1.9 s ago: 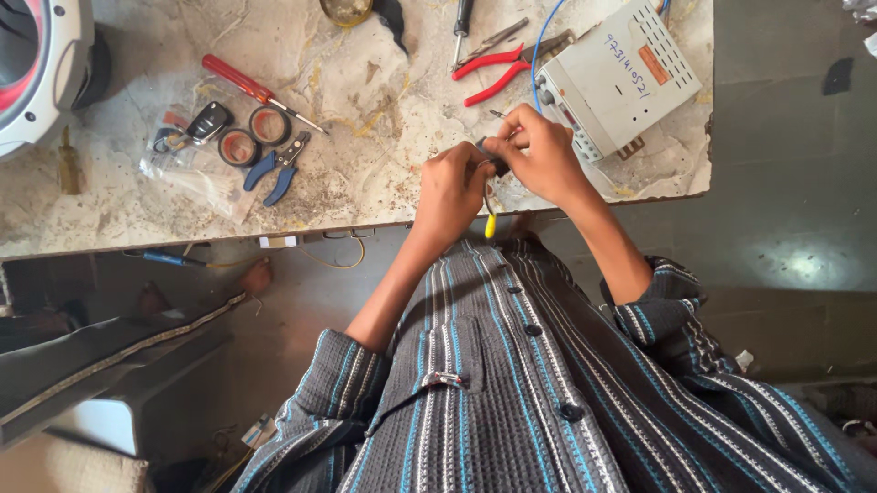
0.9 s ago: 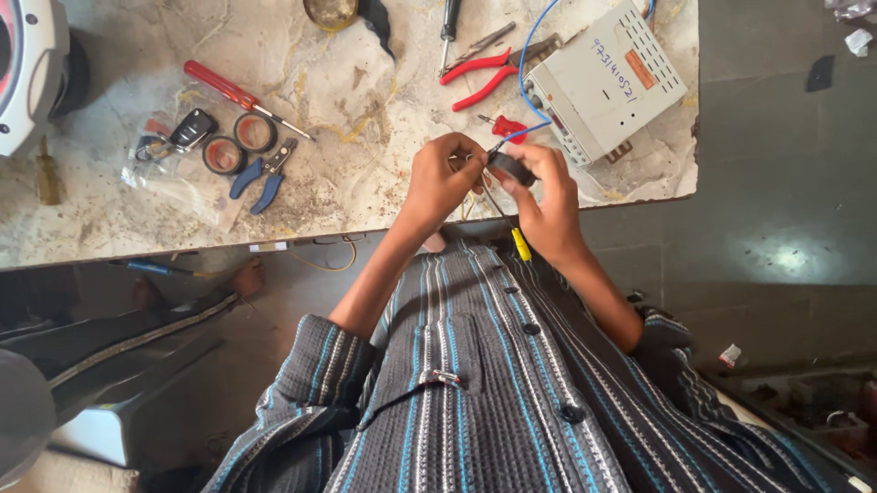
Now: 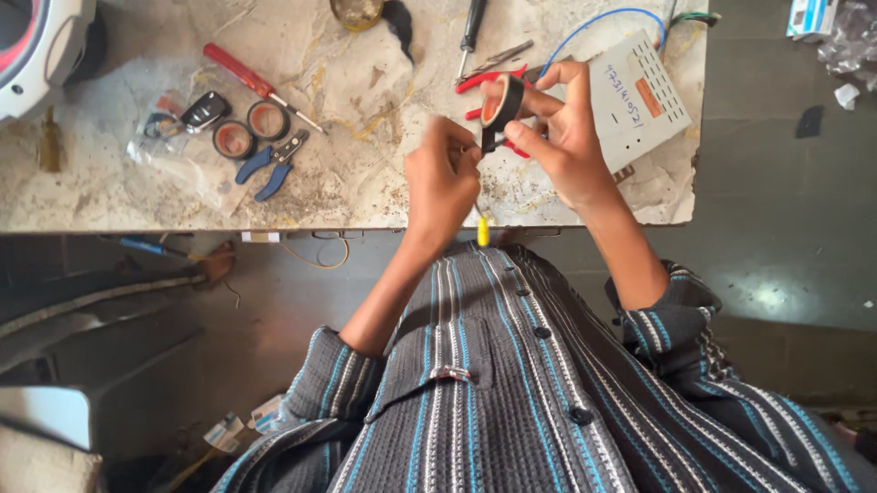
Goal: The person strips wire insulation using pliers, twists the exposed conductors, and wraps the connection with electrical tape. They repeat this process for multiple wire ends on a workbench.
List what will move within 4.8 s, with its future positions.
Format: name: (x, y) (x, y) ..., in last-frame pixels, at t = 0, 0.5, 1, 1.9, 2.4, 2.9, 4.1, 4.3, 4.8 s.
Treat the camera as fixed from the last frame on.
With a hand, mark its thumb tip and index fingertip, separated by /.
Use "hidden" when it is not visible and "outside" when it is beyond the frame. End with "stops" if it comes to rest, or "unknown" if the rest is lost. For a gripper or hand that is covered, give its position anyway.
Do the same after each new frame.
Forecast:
black electrical tape roll: (502, 103) (488, 118) (513, 167) (540, 148) (528, 170) (530, 147) (517, 110) (524, 138) (507, 125)
RCA cable with yellow, red and white plugs: (476, 196) (479, 157) (488, 141) (498, 183) (509, 150) (502, 155) (508, 193) (511, 155) (496, 202)
blue wire: (592, 21) (592, 27) (579, 5) (582, 34) (582, 31) (582, 32) (593, 15) (586, 13) (589, 21)
left hand: (473, 149)/(461, 140) (479, 158)/(479, 142) (496, 165)/(499, 156) (508, 152)/(509, 145) (503, 157)/(507, 135) (507, 152)/(499, 145) (516, 154)/(518, 146) (511, 154)/(513, 148) (517, 160)/(515, 156)
right hand: (510, 123)/(540, 85) (492, 110)/(512, 87) (505, 121)/(517, 101) (544, 159)/(581, 120) (521, 157)/(512, 142) (529, 158)/(545, 117) (544, 132)/(547, 72) (530, 129)/(519, 109) (526, 151)/(544, 117)

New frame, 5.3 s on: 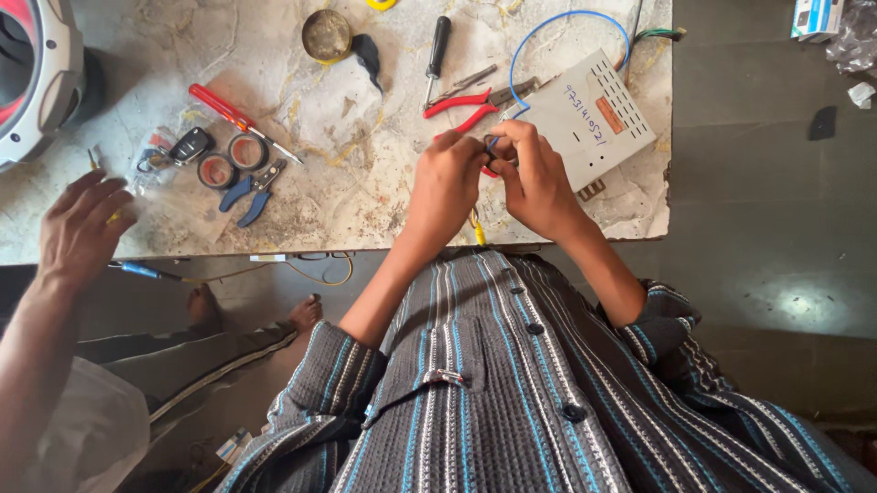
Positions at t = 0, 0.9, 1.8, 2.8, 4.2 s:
black electrical tape roll: (496, 148) (520, 160) hidden (638, 192) (638, 192)
RCA cable with yellow, red and white plugs: (474, 205) (498, 184) (481, 142) (485, 143) (495, 125)
blue wire: (543, 23) (546, 5) (548, 25) (576, 5) outside
left hand: (480, 155)/(479, 145) (499, 155)/(495, 158) (477, 78)/(482, 86) (494, 108)/(491, 107) (498, 97)/(508, 101)
right hand: (499, 159)/(500, 131) (503, 162)/(507, 162) (570, 171)/(564, 151) (525, 111)/(515, 105) (524, 101)/(524, 97)

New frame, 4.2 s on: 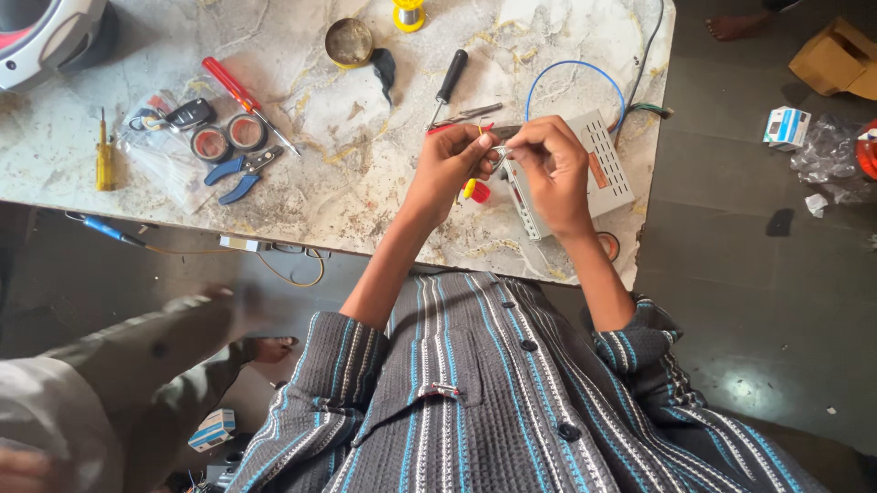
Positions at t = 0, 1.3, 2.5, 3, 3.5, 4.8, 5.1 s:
RCA cable with yellow, red and white plugs: (482, 162) (501, 178) (495, 163) (498, 167) (496, 169) (492, 186) (501, 177)
left hand: (488, 136)/(497, 141) (505, 147)/(504, 151) (488, 134)/(475, 127) (510, 175)/(500, 161) (494, 162)/(496, 158) (502, 148)/(502, 146) (511, 133)/(518, 142)
right hand: (512, 145)/(514, 142) (524, 161)/(524, 153) (519, 163)/(519, 156) (517, 163)/(513, 152) (512, 156)/(508, 151) (526, 155)/(525, 152) (522, 161)/(533, 156)

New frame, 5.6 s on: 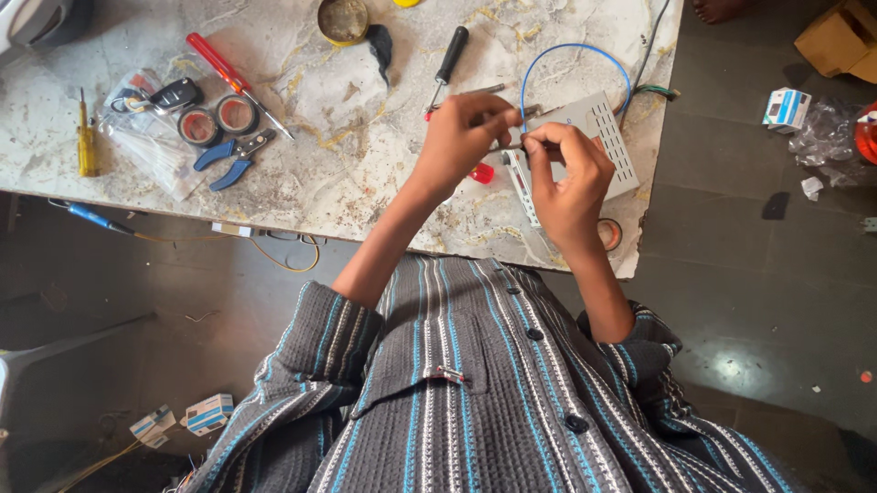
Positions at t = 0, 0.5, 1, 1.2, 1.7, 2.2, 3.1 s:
RCA cable with yellow, red and white plugs: (499, 151) (486, 176) (488, 177) (518, 163) (518, 166) (524, 174) (514, 170)
blue wire: (562, 45) (549, 39) (546, 40) (546, 42) (543, 43) (539, 36) (531, 42)
left hand: (511, 121)/(513, 123) (497, 155)/(505, 150) (511, 154)/(512, 149) (518, 152)/(518, 151) (515, 152)/(516, 148) (517, 166)/(518, 161) (511, 151)/(515, 161)
right hand: (531, 140)/(534, 137) (524, 145)/(519, 145) (523, 142)/(526, 141) (531, 142)/(531, 143) (533, 147)/(527, 147) (529, 150)/(531, 156) (522, 155)/(525, 150)

